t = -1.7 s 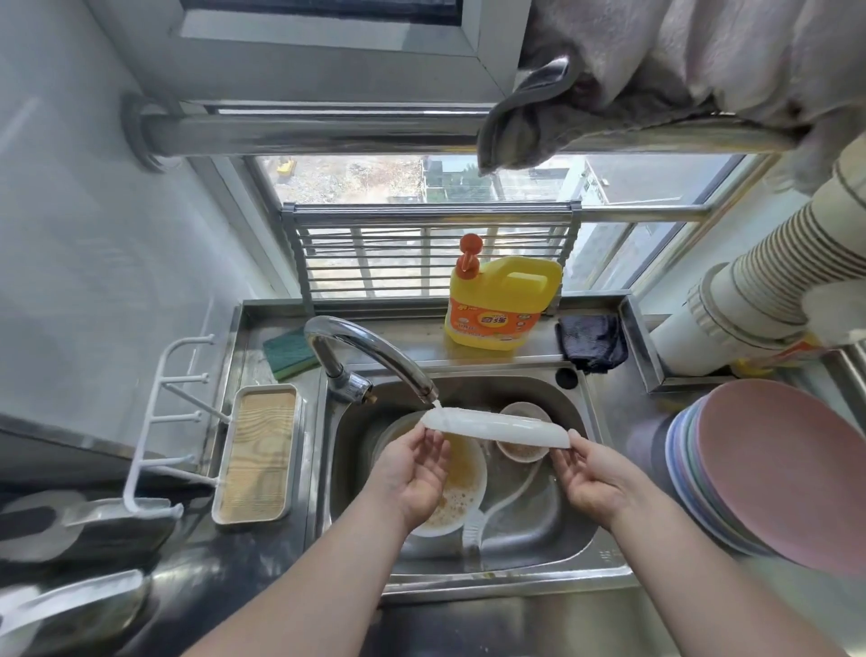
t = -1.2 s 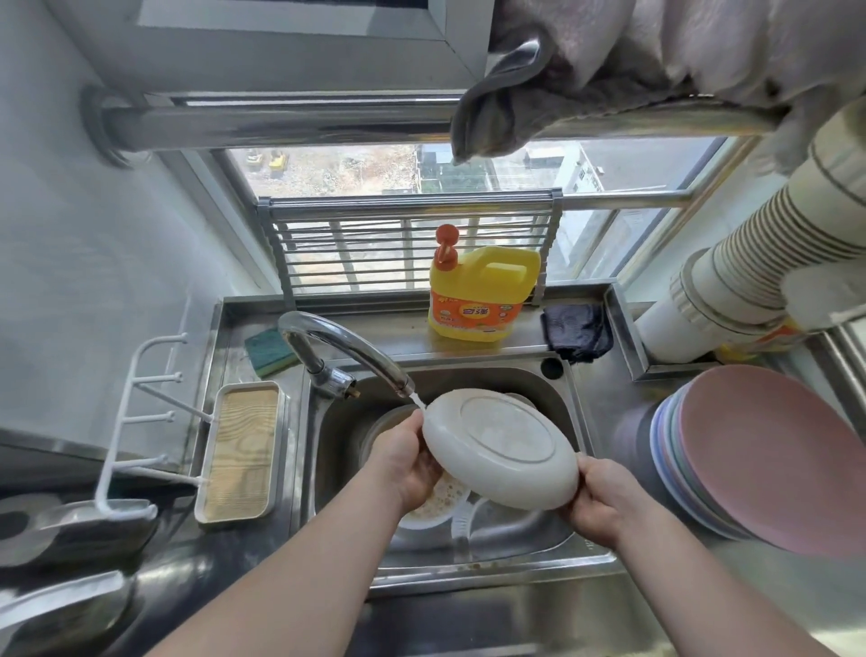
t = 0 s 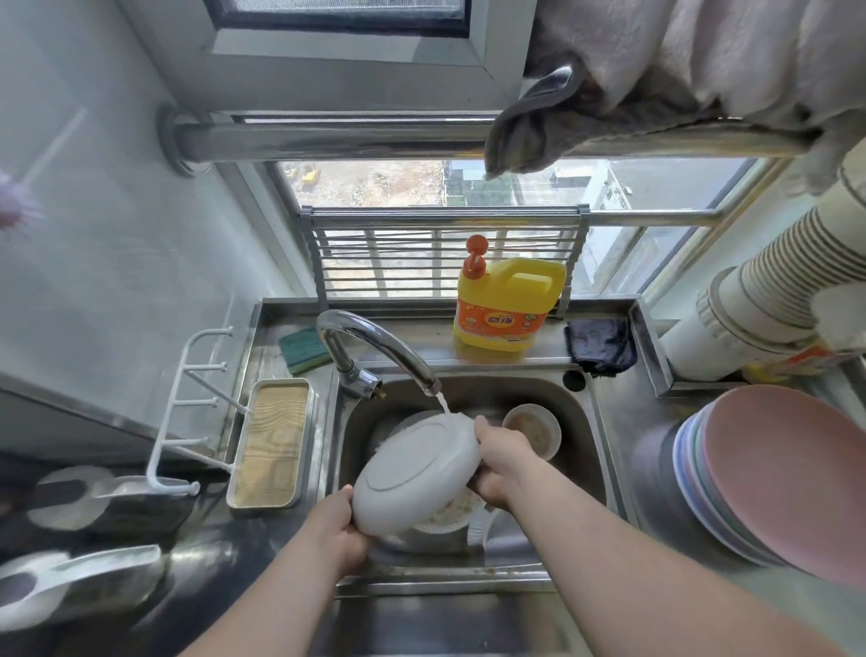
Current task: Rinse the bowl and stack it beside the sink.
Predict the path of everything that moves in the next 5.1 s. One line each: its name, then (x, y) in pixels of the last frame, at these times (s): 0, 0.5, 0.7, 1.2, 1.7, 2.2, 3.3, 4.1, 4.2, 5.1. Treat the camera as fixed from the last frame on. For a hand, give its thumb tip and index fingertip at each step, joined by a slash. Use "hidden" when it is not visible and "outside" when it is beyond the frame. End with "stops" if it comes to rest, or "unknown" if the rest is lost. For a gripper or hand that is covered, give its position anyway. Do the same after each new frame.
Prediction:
cream shallow bowl: (417, 473) (409, 471) (416, 455) (476, 417) (463, 417) (463, 482) (458, 465) (503, 466) (510, 480) (524, 496)
left hand: (361, 484)/(383, 482) (393, 521)/(398, 512) (374, 489)/(390, 497) (402, 412)/(423, 417) (397, 417)/(412, 421) (376, 470)/(408, 472) (400, 480)/(412, 436) (430, 455)/(472, 470) (440, 470)/(470, 486) (494, 482)/(503, 483)
right hand: (474, 424)/(463, 435) (431, 390)/(425, 400) (441, 384)/(449, 401) (533, 395)/(526, 402) (525, 405)/(518, 408) (518, 452)/(508, 438) (515, 467)/(528, 445) (560, 409)/(544, 412) (564, 437)/(546, 443) (625, 483)/(609, 482)

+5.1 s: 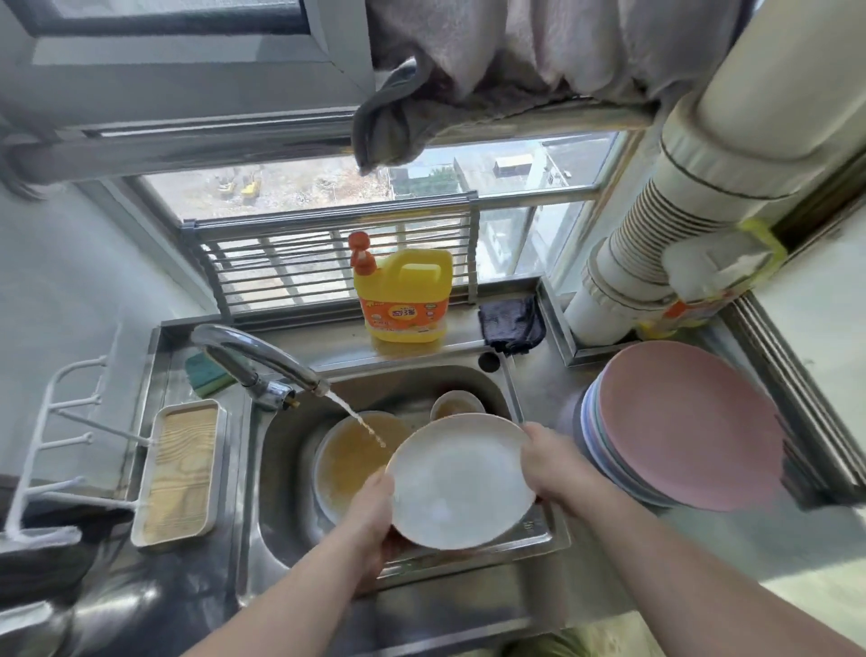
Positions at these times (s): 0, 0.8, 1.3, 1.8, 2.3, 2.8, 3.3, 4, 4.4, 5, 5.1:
cream shallow bowl: (460, 481) (651, 425) (686, 426) stops
white shallow plate: (360, 463) (360, 463) (360, 463) (372, 479) (384, 492) (396, 471) (418, 451) (360, 444) (400, 436) (422, 460) (404, 465)
left hand: (410, 472)/(422, 472) (613, 399)/(601, 369) (388, 498)/(387, 491) (330, 495)/(314, 492) (330, 508)/(339, 510) unknown
right hand: (531, 452)/(519, 454) (759, 406)/(757, 379) (492, 437)/(476, 432) (429, 462)/(427, 440) (436, 447)/(433, 453) (479, 451)/(460, 455) (488, 462)/(476, 456) (418, 446)/(416, 421) (455, 395)/(446, 379) (489, 451)/(475, 455) (460, 466)/(450, 464)

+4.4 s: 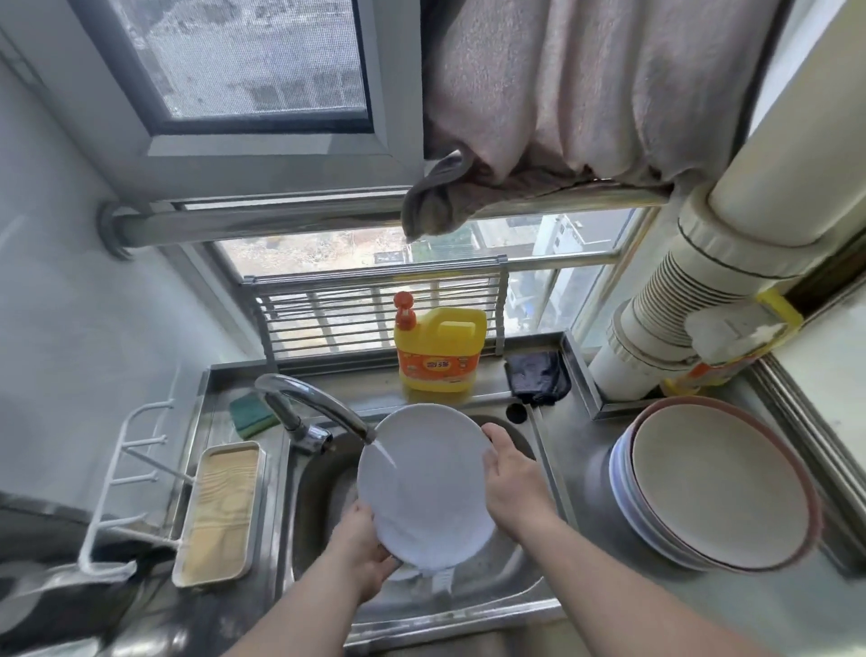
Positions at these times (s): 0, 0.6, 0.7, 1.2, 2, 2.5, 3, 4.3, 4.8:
white shallow plate: (429, 485) (447, 510) (429, 514) (372, 488) (425, 519) (372, 498) (441, 493) (376, 502) (383, 470)
left hand: (388, 500)/(389, 495) (380, 487)/(400, 491) (362, 480)/(388, 490) (306, 508)/(326, 492) (349, 491)/(389, 498) (295, 506)/(324, 503) (380, 502)/(402, 497) (356, 551)/(364, 545) (320, 491)/(347, 484)
right hand: (489, 447)/(480, 431) (519, 504)/(506, 508) (491, 518)/(480, 516) (442, 456)/(425, 465) (493, 500)/(473, 493) (443, 454)/(432, 452) (509, 463)/(482, 432) (395, 447)/(394, 453) (426, 434)/(419, 443)

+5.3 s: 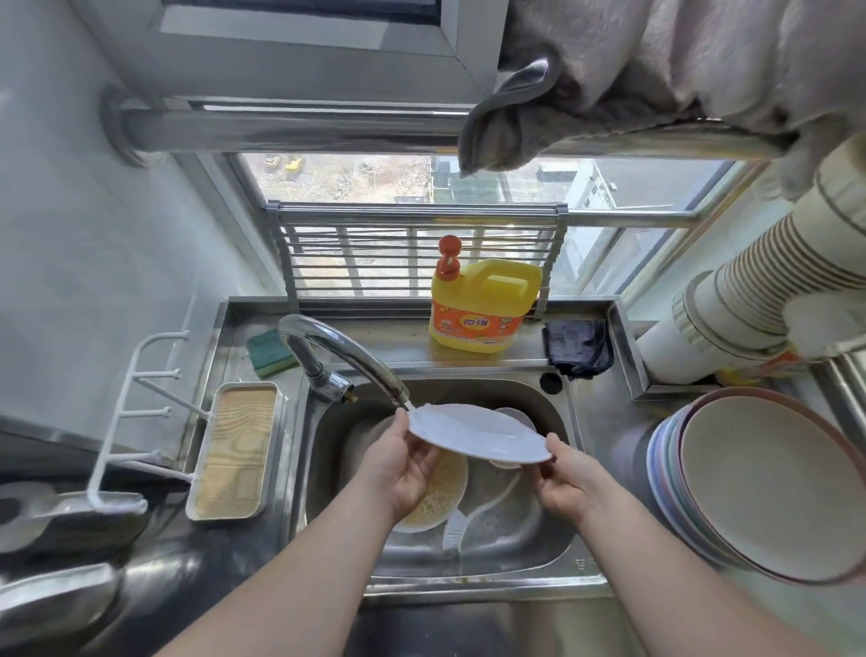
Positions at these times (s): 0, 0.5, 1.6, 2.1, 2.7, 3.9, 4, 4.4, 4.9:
white shallow plate: (479, 433) (473, 480) (427, 437) (470, 483) (407, 486) (468, 434) (475, 443) (465, 484) (487, 493)
left hand: (409, 409)/(434, 414) (417, 500)/(417, 484) (368, 443)/(386, 444) (417, 427)/(438, 438) (370, 547)/(372, 497) (377, 423)/(426, 444) (401, 422)/(441, 446) (421, 483)/(426, 444) (434, 503)/(455, 504)
right hand: (542, 434)/(522, 440) (527, 492)/(512, 485) (483, 424)/(473, 425) (534, 474)/(518, 483) (465, 479)/(452, 474) (536, 406)/(525, 410) (544, 415)/(528, 425) (519, 482)/(515, 471) (551, 463)/(534, 464)

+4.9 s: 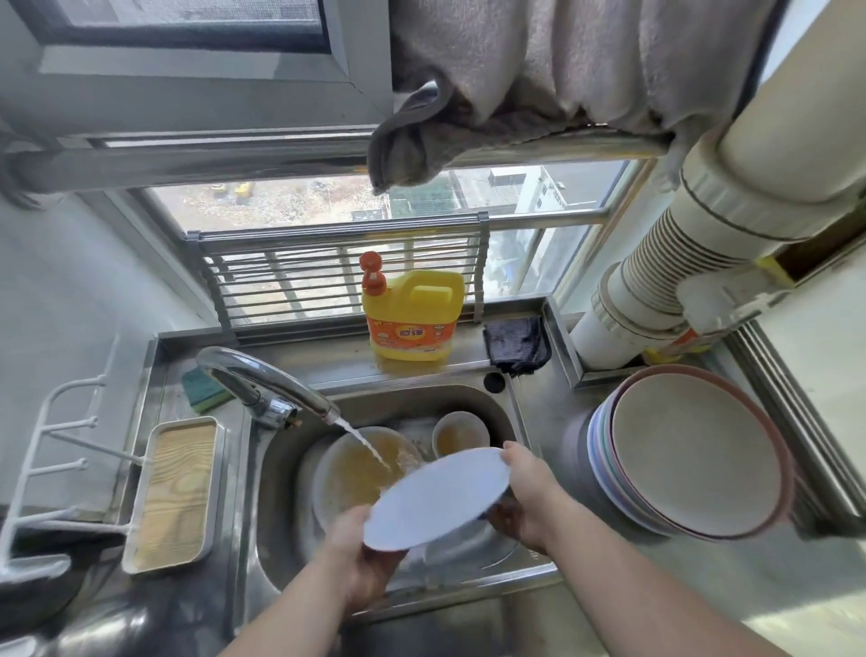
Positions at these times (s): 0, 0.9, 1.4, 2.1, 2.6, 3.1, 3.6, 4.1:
white shallow plate: (437, 499) (408, 437) (422, 470) (375, 492) (456, 498) (585, 456) (701, 451) (701, 448)
left hand: (387, 516)/(409, 514) (336, 419)/(347, 406) (365, 472)/(376, 466) (308, 509)/(312, 480) (406, 552)/(431, 553) (496, 459)/(505, 468) (622, 424)/(601, 401) (438, 500)/(446, 494)
right hand: (493, 460)/(479, 464) (469, 433)/(455, 434) (489, 426)/(472, 436) (446, 454)/(433, 462) (491, 429)/(491, 435) (665, 416)/(640, 412) (778, 438)/(776, 421) (545, 451)/(528, 440)

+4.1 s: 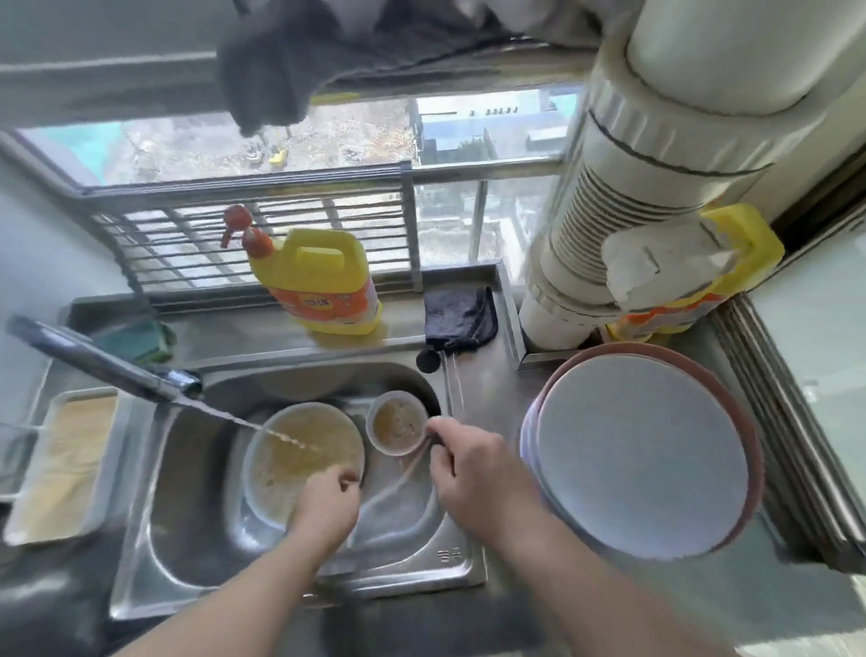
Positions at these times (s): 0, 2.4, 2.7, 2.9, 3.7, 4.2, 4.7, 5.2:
white shallow plate: (303, 463) hidden hidden (253, 442) (344, 474) (233, 455) (311, 429) (335, 453)

